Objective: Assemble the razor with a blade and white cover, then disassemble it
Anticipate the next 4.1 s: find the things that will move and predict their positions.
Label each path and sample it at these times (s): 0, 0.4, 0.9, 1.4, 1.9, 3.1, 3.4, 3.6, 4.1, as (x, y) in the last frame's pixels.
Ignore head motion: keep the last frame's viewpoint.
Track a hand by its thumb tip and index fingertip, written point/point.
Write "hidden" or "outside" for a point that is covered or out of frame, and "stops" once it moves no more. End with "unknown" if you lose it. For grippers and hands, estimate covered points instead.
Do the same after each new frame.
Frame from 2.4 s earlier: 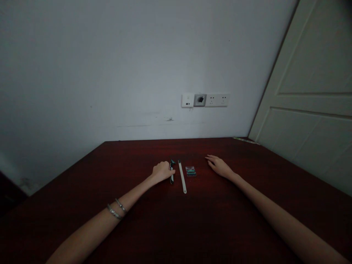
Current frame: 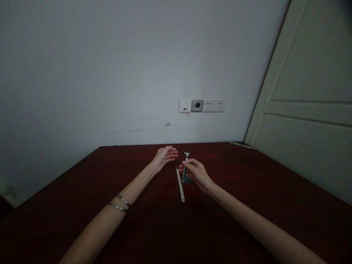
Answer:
grey and black razor handle: (185, 168) (183, 174) (185, 177) (187, 178) (188, 177) (186, 177) (187, 175) (185, 169) (184, 154)
black and green razor blade cartridge: (186, 153) (180, 158) (179, 162) (179, 164) (177, 164) (168, 169) stops
left hand: (171, 146)/(176, 150) (176, 147)/(184, 151) (174, 150)/(184, 153) (178, 153)/(188, 156) (176, 151)/(187, 155) (163, 151)/(172, 157) (163, 151)/(172, 156) (163, 150)/(170, 155) (174, 159)/(176, 155)
right hand: (183, 161)/(186, 164) (180, 166)/(182, 170) (182, 164)/(180, 173) (182, 167)/(182, 175) (183, 164)/(183, 173) (183, 165)/(179, 174) (183, 163)/(179, 171) (182, 159)/(180, 164) (181, 149)/(182, 149)

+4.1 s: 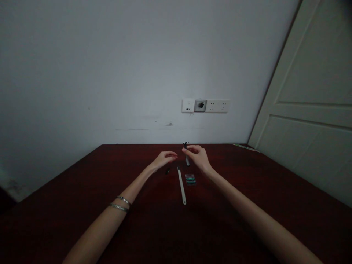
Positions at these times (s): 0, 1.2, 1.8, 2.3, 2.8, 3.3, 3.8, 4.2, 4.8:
grey and black razor handle: (186, 155) (172, 148) (171, 149) (171, 151) (171, 155) (175, 156) (175, 159) stops
white toothbrush with dark bristles: (181, 186) (181, 185) (181, 183) (191, 154) (195, 148) (191, 145) (192, 147) (192, 148) (191, 150)
left hand: (176, 160)/(178, 156) (175, 152)/(176, 153) (174, 152)/(175, 154) (174, 155)/(174, 154) (173, 159)/(174, 157) (176, 160)/(178, 160) (174, 163)/(176, 163) stops
right hand: (184, 150)/(185, 150) (179, 187)/(177, 177) (180, 185)/(178, 174) (191, 156)/(188, 152) (199, 154)/(193, 147) (203, 153)/(189, 143) (205, 153)/(192, 146) (204, 153)/(191, 146) (202, 156)/(190, 148)

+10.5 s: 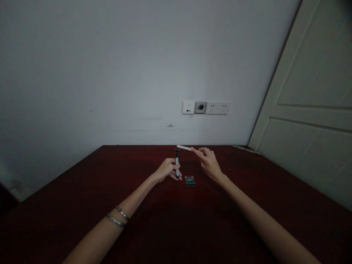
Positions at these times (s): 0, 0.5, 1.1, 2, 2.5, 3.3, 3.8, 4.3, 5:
white toothbrush with dark bristles: (193, 150) (191, 152) (194, 153) (195, 152) (193, 151) (200, 150) (187, 155) (188, 159) (190, 164)
right hand: (203, 157)/(193, 148) (203, 159)/(192, 151) (204, 159)/(193, 152) (205, 158)/(194, 151) (203, 157)/(193, 150) (206, 157)/(200, 148) (189, 158)/(184, 156) (187, 167)/(184, 169) (188, 170)/(186, 172)

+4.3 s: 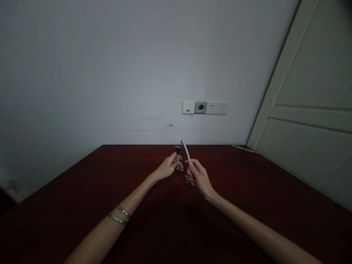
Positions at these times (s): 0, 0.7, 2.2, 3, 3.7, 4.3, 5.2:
white toothbrush with dark bristles: (189, 158) (191, 163) (188, 170) (191, 167) (187, 170) (188, 167) (185, 171)
right hand: (189, 166)/(185, 168) (190, 169)/(187, 171) (187, 171)/(185, 173) (189, 169)/(187, 172) (186, 172)/(184, 175) stops

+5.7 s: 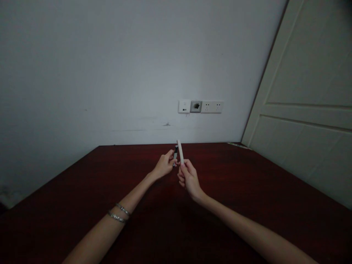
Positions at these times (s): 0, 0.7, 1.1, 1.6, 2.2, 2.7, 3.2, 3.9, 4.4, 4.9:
white toothbrush with dark bristles: (182, 161) (184, 161) (183, 161) (191, 153) (192, 157) (185, 154) (187, 153) (194, 147) (192, 147) (194, 149)
right hand: (179, 167)/(178, 170) (182, 165)/(181, 167) (181, 166)/(180, 167) (192, 158)/(189, 154) (196, 160)/(188, 155) (190, 156)/(182, 152) (192, 155)/(184, 150) (197, 150)/(190, 145) (195, 150)/(189, 145) (197, 152)/(193, 148)

